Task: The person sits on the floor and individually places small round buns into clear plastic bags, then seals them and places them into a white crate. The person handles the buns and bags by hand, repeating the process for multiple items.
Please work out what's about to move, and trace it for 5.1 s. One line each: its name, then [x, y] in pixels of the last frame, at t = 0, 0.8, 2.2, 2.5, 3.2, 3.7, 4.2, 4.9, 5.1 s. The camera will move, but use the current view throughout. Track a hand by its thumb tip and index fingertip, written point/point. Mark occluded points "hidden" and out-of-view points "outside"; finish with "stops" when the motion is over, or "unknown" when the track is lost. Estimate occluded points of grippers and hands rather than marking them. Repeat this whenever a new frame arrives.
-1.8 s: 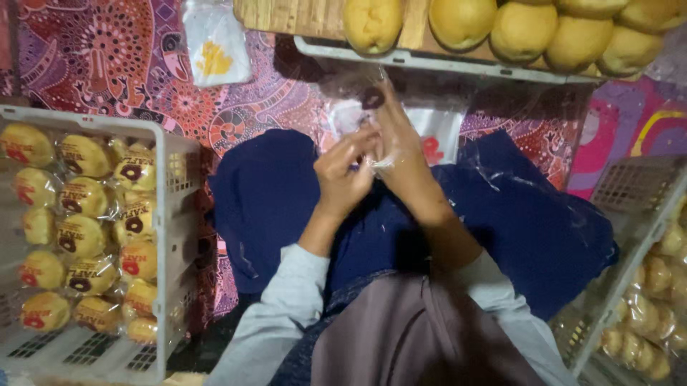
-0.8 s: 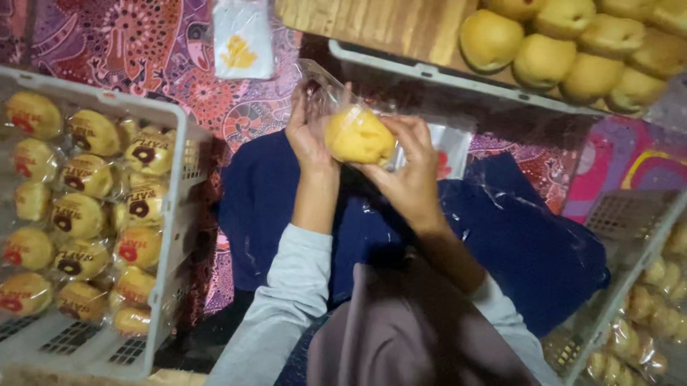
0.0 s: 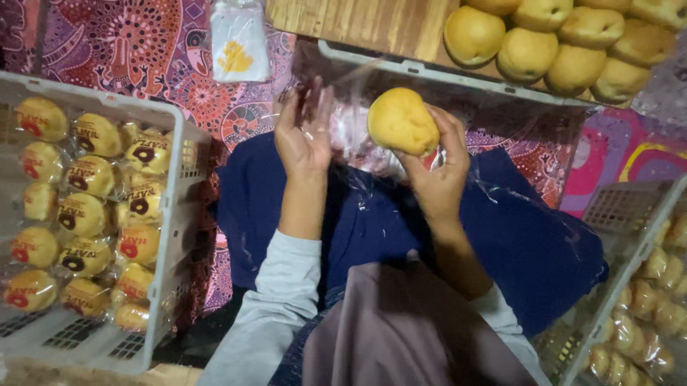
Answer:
round golden bun: [403, 121] [385, 103] [307, 225] [307, 199] [312, 216] [300, 194] [315, 206] outside outside
clear bag with brown logo: [320, 102] [376, 97] [309, 223] [309, 190] [314, 214] [301, 193] [315, 205] [684, 251] outside
left hand: [300, 94]/[304, 84] [408, 160]/[348, 128] [294, 209]/[295, 202] [290, 216]/[291, 205] [296, 214]/[279, 192] [267, 212]/[274, 218] [291, 222]/[293, 233] [482, 217]/[478, 223] [435, 201]/[433, 208]
right hand: [387, 150]/[413, 109] [385, 129]/[408, 84] [313, 190]/[304, 168] [348, 214]/[341, 184] [330, 212]/[321, 186] [339, 179]/[345, 192] [365, 217]/[362, 205] [674, 268]/[676, 261] outside

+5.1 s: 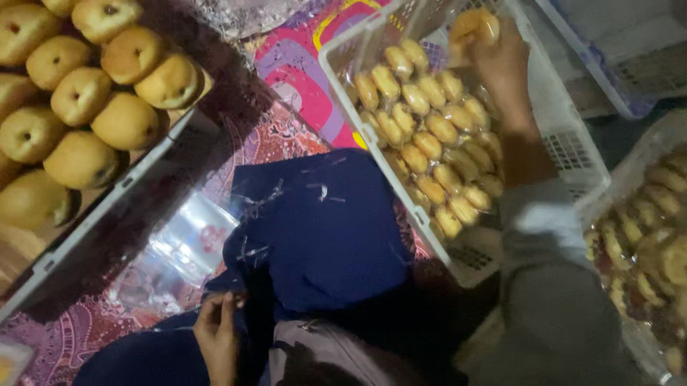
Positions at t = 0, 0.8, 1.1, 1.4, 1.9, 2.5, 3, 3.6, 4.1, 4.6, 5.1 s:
round golden bun: [473, 32] hidden hidden hidden hidden hidden [456, 70] [471, 79] stops
clear bag with brown logo: [473, 32] hidden hidden hidden hidden hidden [456, 70] [471, 79] stops
left hand: [230, 295]/[238, 297] [248, 291]/[251, 290] [247, 289]/[249, 288] [248, 290]/[250, 289] [246, 291]/[249, 290] [253, 290]/[254, 287] [256, 284]/[255, 281] [261, 282]/[260, 279] [259, 286]/[258, 282] stops
right hand: [468, 40]/[481, 23] [433, 99]/[444, 77] [400, 132]/[417, 89] [401, 137]/[418, 92] [404, 125]/[418, 98] [426, 50]/[442, 42] [457, 81]/[452, 74] [409, 119]/[420, 104] [411, 114]/[414, 94] [413, 124]/[420, 106] [405, 123]/[410, 100]

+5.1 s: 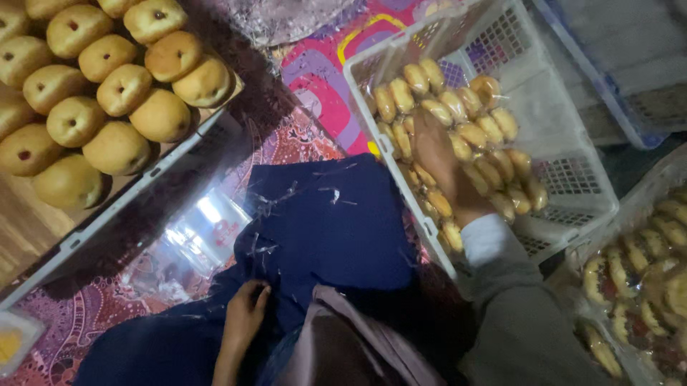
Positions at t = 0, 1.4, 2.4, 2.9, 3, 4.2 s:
round golden bun with split side: [68, 181] [68, 181] [68, 181] [72, 200] [75, 201] [60, 224]
clear bag with red logo: [209, 227] [193, 234] [25, 321] [4, 331] [15, 324] outside
left hand: [267, 290]/[265, 286] [209, 225]/[200, 220] [25, 301]/[13, 293] [12, 327]/[13, 301] [21, 321]/[22, 297] [13, 325]/[5, 320]
right hand: [413, 134]/[418, 112] [208, 200]/[212, 178] [103, 256]/[91, 239] [96, 220]/[89, 189] [94, 219]/[85, 181] [123, 267]/[116, 216]

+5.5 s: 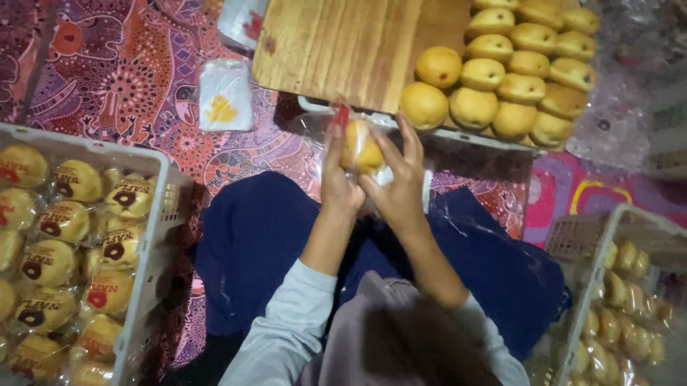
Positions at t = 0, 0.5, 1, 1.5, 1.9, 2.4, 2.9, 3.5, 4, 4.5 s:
round golden bun: [363, 147] [363, 151] [332, 179] [273, 278] [274, 279] [288, 274] [288, 278] [290, 247] [453, 190] [483, 211]
clear bag with red logo: [352, 139] [361, 154] [333, 181] [275, 274] [273, 276] [288, 274] [289, 278] [290, 247] [453, 190] [482, 210]
clear bag with red logo: [405, 191] [405, 191] [405, 191] [405, 191] [405, 191] [405, 191] [405, 191] [405, 191] [405, 191] [427, 182]
left hand: [340, 134]/[344, 112] [375, 190]/[338, 167] [356, 231]/[346, 199] [257, 240]/[261, 235] [257, 242]/[266, 238] [268, 250]/[273, 242] [240, 251]/[254, 237] [261, 248]/[261, 264] [402, 171]/[399, 158] [419, 180]/[419, 166]
right hand: [359, 168]/[373, 123] [359, 169]/[370, 133] [342, 193]/[342, 160] [292, 241]/[306, 252] [284, 228]/[283, 218] [293, 221]/[284, 206] [304, 248]/[292, 237] [316, 232]/[324, 236] [461, 181]/[461, 180] [428, 174]/[432, 170]

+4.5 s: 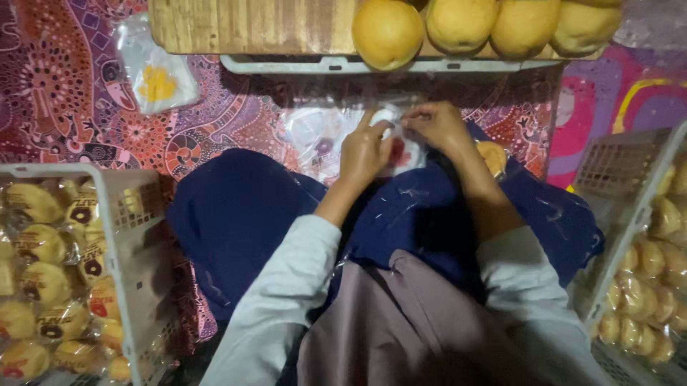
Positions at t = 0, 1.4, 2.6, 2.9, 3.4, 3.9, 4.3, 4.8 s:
golden bun with red jam spot: hidden outside [334, 97] [256, 191] [245, 287] [231, 246] [262, 254] [211, 240]
clear bag with red logo: [399, 139] [285, 83] [326, 116] [253, 196] [243, 285] [229, 237] [259, 247] [226, 238]
left hand: [391, 136]/[386, 119] [241, 70]/[233, 60] [379, 218]/[371, 194] [288, 236]/[282, 224] [212, 264]/[209, 250] [213, 293]/[208, 275] [192, 260]/[226, 242] [196, 274]/[206, 272]
right hand: [405, 122]/[411, 113] [352, 18]/outside [335, 145]/[357, 85] [292, 215]/[285, 172] [216, 287]/[196, 277] [281, 268]/[263, 222] [269, 228]/[259, 218] [286, 218]/[279, 224]

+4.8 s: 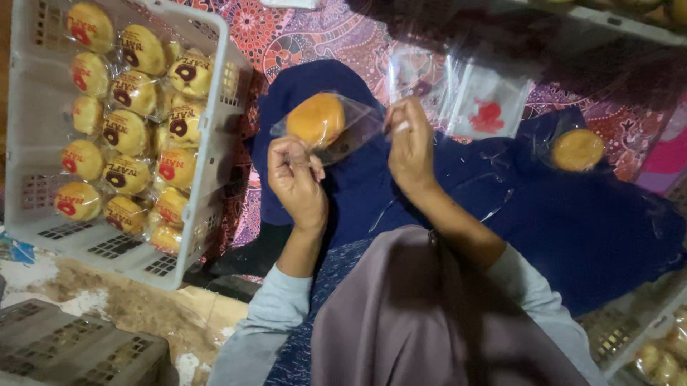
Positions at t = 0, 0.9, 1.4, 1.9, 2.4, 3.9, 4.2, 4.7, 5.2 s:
round golden bun: [577, 149] [577, 149] [577, 149] [580, 155] [592, 126] [598, 161] [654, 196] outside hidden
clear bag with red logo: [575, 148] [575, 148] [575, 148] [578, 155] [588, 127] [593, 164] [645, 195] outside hidden
golden bun with red jam spot: [317, 120] [338, 140] [398, 135] [624, 148] outside [603, 136] [655, 163] outside hidden
clear bag with red logo: [331, 123] [338, 140] [398, 135] [624, 148] outside [603, 136] [655, 163] outside hidden
left hand: [298, 143]/[305, 147] [307, 157]/[311, 169] [379, 151]/[376, 160] [567, 147]/[549, 130] [575, 123]/[567, 107] [581, 138]/[586, 112] [647, 151]/[645, 141] [643, 168]/[682, 136] [524, 118]/[521, 114]
right hand: [399, 117]/[388, 123] [377, 133]/[380, 138] [439, 123]/[439, 115] [647, 140]/[633, 138] outside outside [646, 195]/[678, 154] outside outside

